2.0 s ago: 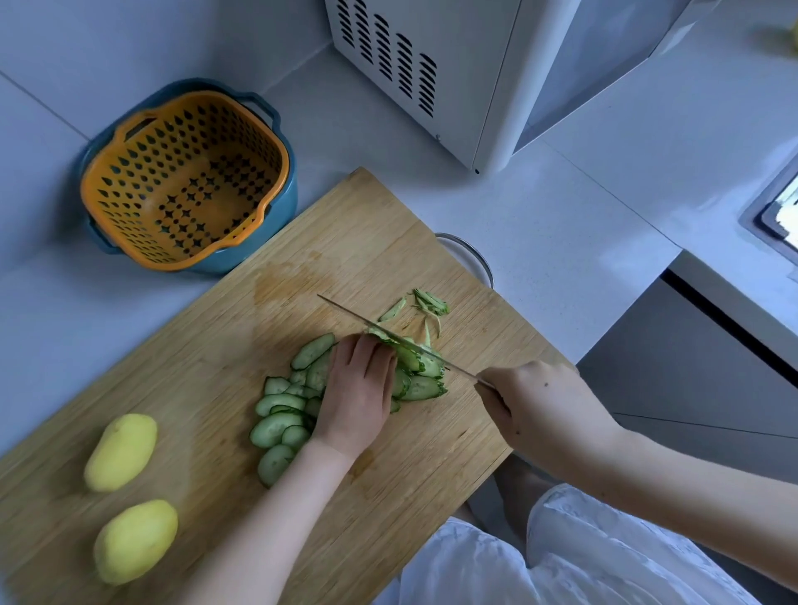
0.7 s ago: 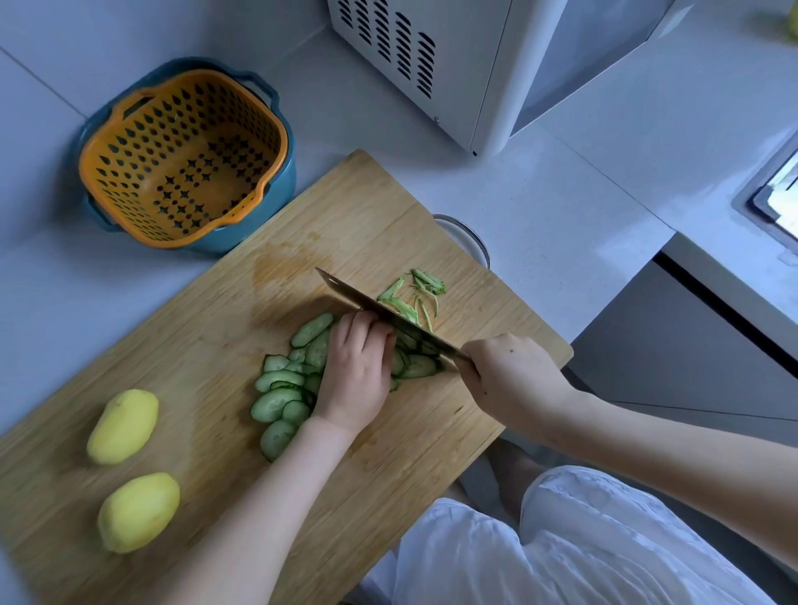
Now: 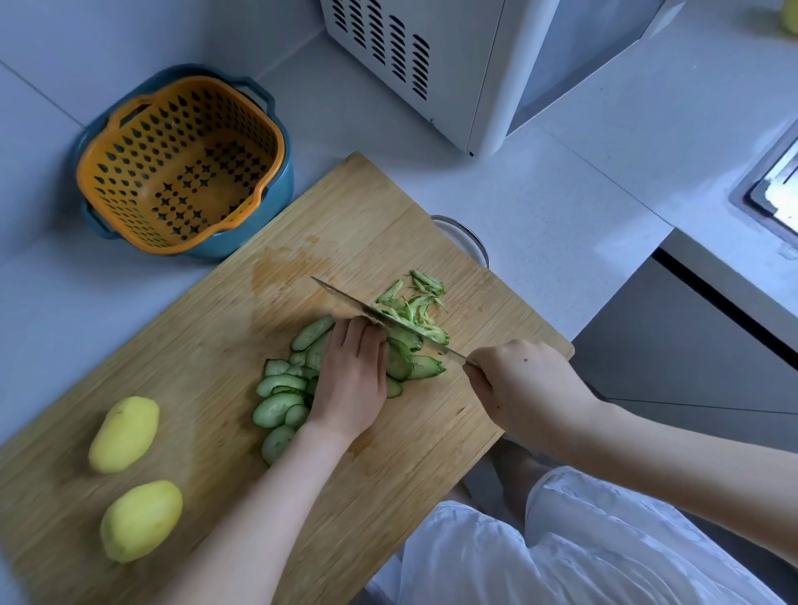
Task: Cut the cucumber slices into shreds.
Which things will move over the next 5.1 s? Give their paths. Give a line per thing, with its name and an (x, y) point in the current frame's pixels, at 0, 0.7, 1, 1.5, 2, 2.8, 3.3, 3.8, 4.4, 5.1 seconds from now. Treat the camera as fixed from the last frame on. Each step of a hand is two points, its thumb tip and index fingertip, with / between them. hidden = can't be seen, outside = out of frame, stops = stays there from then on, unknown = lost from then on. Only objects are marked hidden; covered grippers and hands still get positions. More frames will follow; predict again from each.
steel cleaver with wooden handle: (411, 332) (402, 336) (399, 339) (427, 297) (433, 287) (417, 297) (414, 304) (411, 316) (402, 309) (436, 310)
pile of cucumber shreds: (414, 307) (414, 307) (414, 307) (430, 283) (425, 273) stops
left hand: (374, 338)/(378, 339) (372, 340)/(375, 344) (373, 340)/(375, 344) (384, 342)/(380, 340) (415, 343)/(420, 343) (413, 345)/(420, 342) (409, 338)/(414, 344) (405, 347)/(413, 347) (373, 333)/(378, 331) (289, 199)/(283, 218)
right hand: (471, 361)/(486, 383) (459, 363)/(479, 388) (450, 363)/(477, 391) (472, 323)/(490, 348) (482, 313)/(508, 343) (468, 323)/(499, 348) (466, 332)/(494, 358) (461, 337)/(493, 363) (455, 330)/(486, 357) (508, 342)/(511, 338)

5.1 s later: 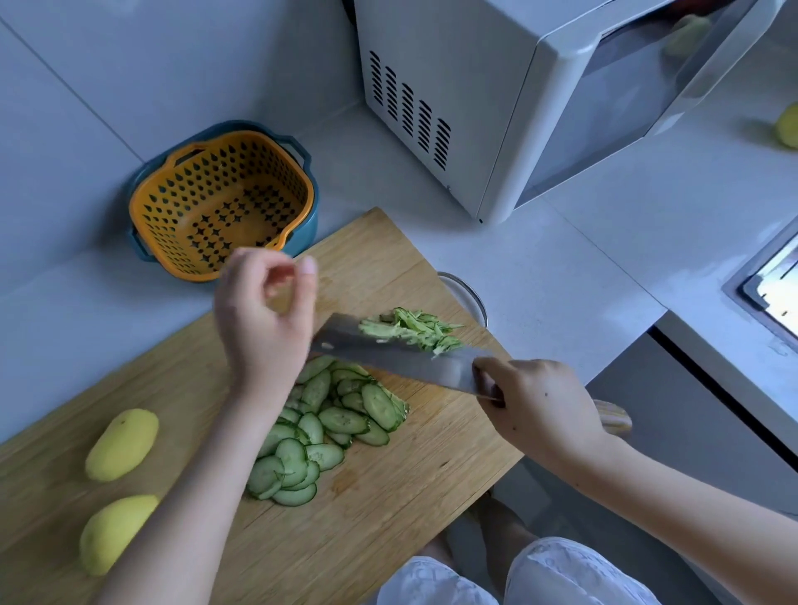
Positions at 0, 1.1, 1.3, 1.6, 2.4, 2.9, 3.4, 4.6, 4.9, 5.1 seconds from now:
steel cleaver with wooden handle: (430, 363) (460, 364) (461, 365) (468, 370) (487, 342) (459, 341) (417, 357) (411, 368) (404, 371) (407, 377)
pile of cucumber shreds: (415, 329) (415, 329) (415, 329) (415, 329) (415, 329) (425, 342) (416, 335) stops
left hand: (309, 254)/(302, 268) (422, 315)/(386, 270) (428, 320)/(403, 270) (410, 312)/(387, 276) (385, 314)/(389, 318) (321, 352)/(323, 349) (326, 365)/(331, 356) (299, 381)/(310, 366) (326, 411)/(324, 383) (331, 392)/(339, 365)
right hand: (495, 403)/(497, 400) (551, 387)/(537, 380) (553, 387)/(541, 382) (558, 387)/(547, 382) (571, 341)/(563, 337) (509, 369)/(536, 380) (463, 392)/(486, 409) (455, 402)/(465, 409) (449, 401)/(456, 408) (452, 404)/(458, 407)

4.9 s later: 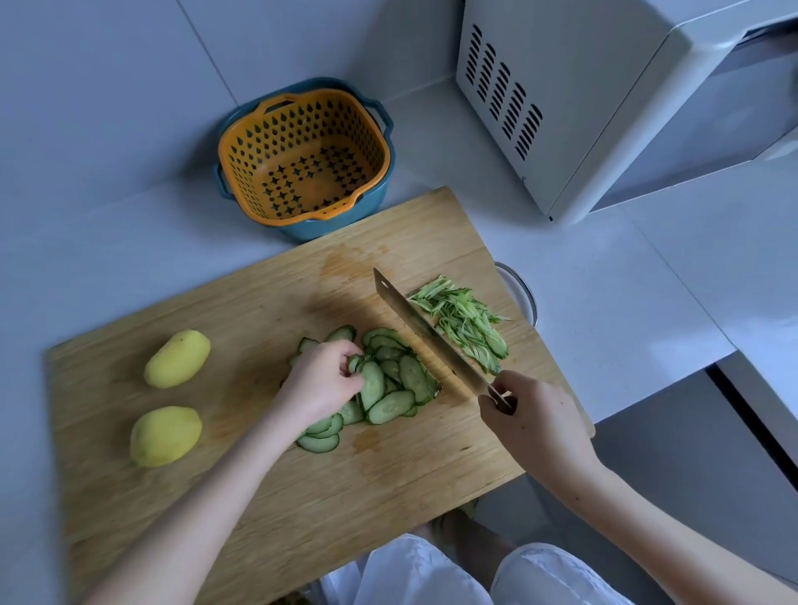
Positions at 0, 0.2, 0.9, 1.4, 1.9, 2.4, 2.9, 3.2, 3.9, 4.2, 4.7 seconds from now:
steel cleaver with wooden handle: (446, 349) (448, 356) (450, 361) (437, 365) (419, 362) (417, 359) (408, 345) (405, 354) (403, 343) (406, 351) (403, 343)
pile of cucumber slices: (364, 384) (367, 389) (376, 373) (383, 378) (322, 374) stops
left hand: (362, 372)/(364, 346) (371, 355)/(382, 331) (374, 413)/(385, 391) (395, 369)/(387, 361) (405, 366)/(402, 356) (402, 357)/(401, 351) (401, 358)/(397, 361) (404, 360)/(400, 353) (400, 356)/(394, 362) stops
right hand: (485, 388)/(491, 396) (487, 392)/(493, 397) (483, 396)/(490, 407) (468, 400)/(474, 412) (460, 425)/(461, 433) (462, 429)/(465, 432) (456, 396)/(455, 409) (456, 405)/(453, 414) (445, 390)/(450, 413) (444, 393)/(451, 420) (439, 386)/(449, 415)

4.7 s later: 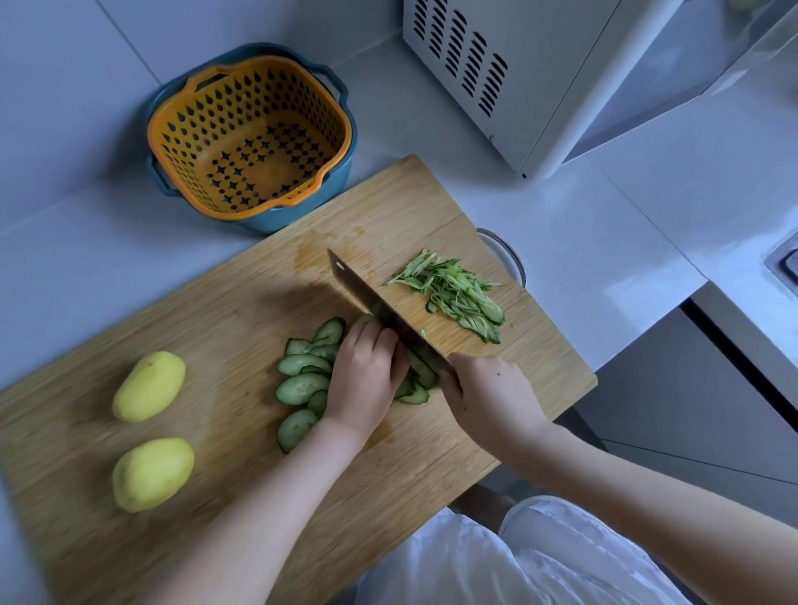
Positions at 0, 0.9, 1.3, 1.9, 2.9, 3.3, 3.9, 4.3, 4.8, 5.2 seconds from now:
steel cleaver with wooden handle: (401, 327) (409, 343) (405, 341) (418, 354) (402, 346) (398, 346) (389, 338) (413, 360) (402, 364) (402, 361)
left hand: (397, 342)/(390, 350) (394, 345)/(388, 347) (396, 345)/(385, 354) (395, 348)/(385, 356) (372, 351)/(368, 349) (373, 348)/(370, 357) (376, 351)/(367, 354) (369, 358)/(359, 365) (371, 363)/(364, 368) (371, 364)/(366, 367)
right hand: (446, 364)/(463, 392) (457, 382)/(465, 402) (448, 379)/(463, 406) (462, 391)/(483, 420) (445, 383)/(457, 410) (450, 384)/(464, 413) (427, 379)/(444, 406) (461, 406)/(481, 437) (456, 410)/(465, 432) (451, 403)/(462, 426)

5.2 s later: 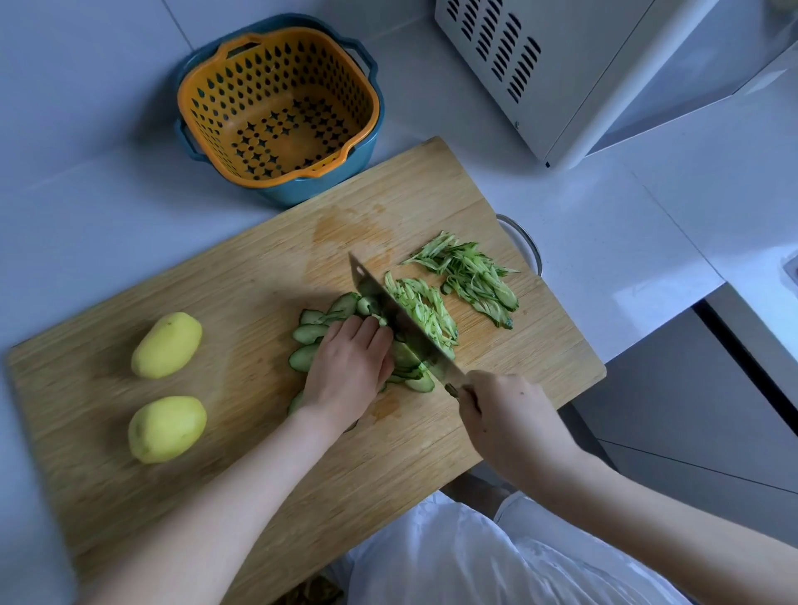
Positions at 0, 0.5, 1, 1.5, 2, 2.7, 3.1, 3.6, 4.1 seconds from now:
steel cleaver with wooden handle: (416, 337) (401, 325) (406, 344) (397, 331) (401, 345) (457, 288) (425, 354) (431, 325) (400, 341)
pile of cucumber shreds: (470, 274) (470, 274) (470, 274) (470, 274) (470, 274) (473, 281) (462, 294) stops
left hand: (383, 340)/(378, 344) (382, 342)/(379, 342) (382, 339)/(377, 347) (380, 343)/(376, 348) (378, 345)/(372, 348) (376, 343)/(376, 351) (381, 358)/(376, 360) (378, 360)/(373, 362) (369, 350)/(364, 352)
right hand: (462, 381)/(471, 404) (444, 370)/(454, 395) (447, 392)/(459, 419) (427, 378)/(442, 410) (428, 392)/(443, 425) (496, 327)/(521, 360) (466, 397)/(483, 425) (463, 371)/(484, 404) (435, 394)/(449, 423)

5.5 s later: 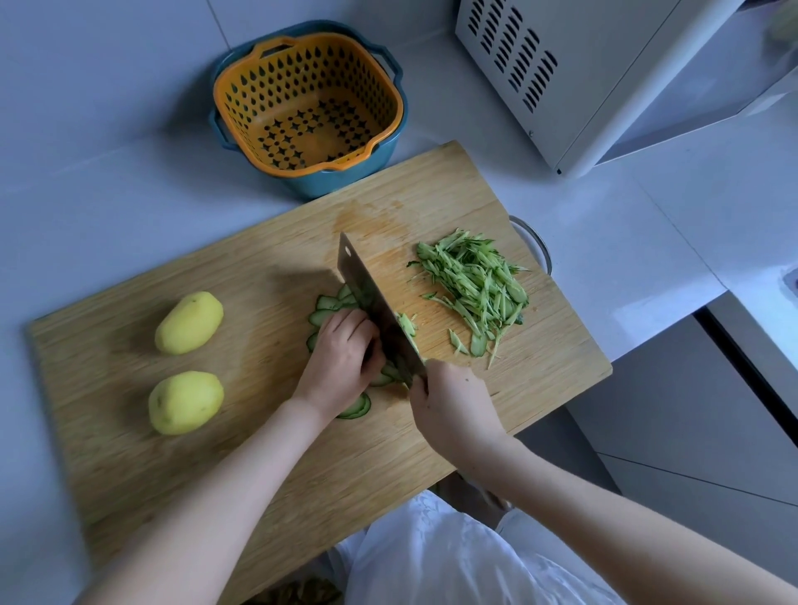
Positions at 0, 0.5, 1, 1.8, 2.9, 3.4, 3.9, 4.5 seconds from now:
steel cleaver with wooden handle: (389, 324) (394, 305) (404, 306) (443, 287) (411, 331) (420, 325) (485, 281) (550, 288)
left hand: (378, 338)/(372, 342) (374, 344)/(373, 342) (405, 362)/(403, 361) (404, 361)/(399, 360) (401, 365)/(397, 372) (356, 314)/(352, 318) (411, 291)/(398, 286) (502, 240)/(469, 249)
right hand: (417, 370)/(429, 397) (427, 346)/(439, 374) (430, 352)/(442, 379) (484, 332)/(503, 363) (442, 373)/(459, 401) (450, 357)/(461, 383) (510, 327)/(520, 349) (564, 321)/(603, 336)

